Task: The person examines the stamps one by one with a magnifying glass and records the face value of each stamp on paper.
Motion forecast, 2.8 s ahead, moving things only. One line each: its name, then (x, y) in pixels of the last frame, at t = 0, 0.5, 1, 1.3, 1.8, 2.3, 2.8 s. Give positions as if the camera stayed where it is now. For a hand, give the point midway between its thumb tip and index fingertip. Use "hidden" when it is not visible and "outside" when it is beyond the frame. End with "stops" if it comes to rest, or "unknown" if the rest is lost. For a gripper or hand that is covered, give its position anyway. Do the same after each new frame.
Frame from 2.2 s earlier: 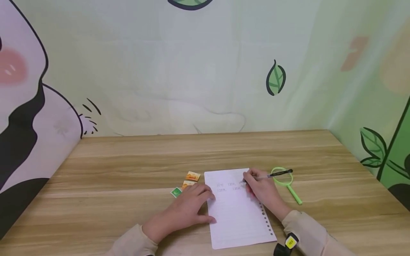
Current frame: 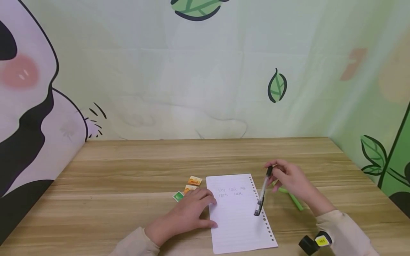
black and clear pen: (263, 191) (269, 184) (271, 192) (271, 198) (270, 202) (269, 207) (268, 207)
right hand: (261, 166) (263, 158) (261, 165) (257, 171) (254, 177) (252, 180) (252, 182)

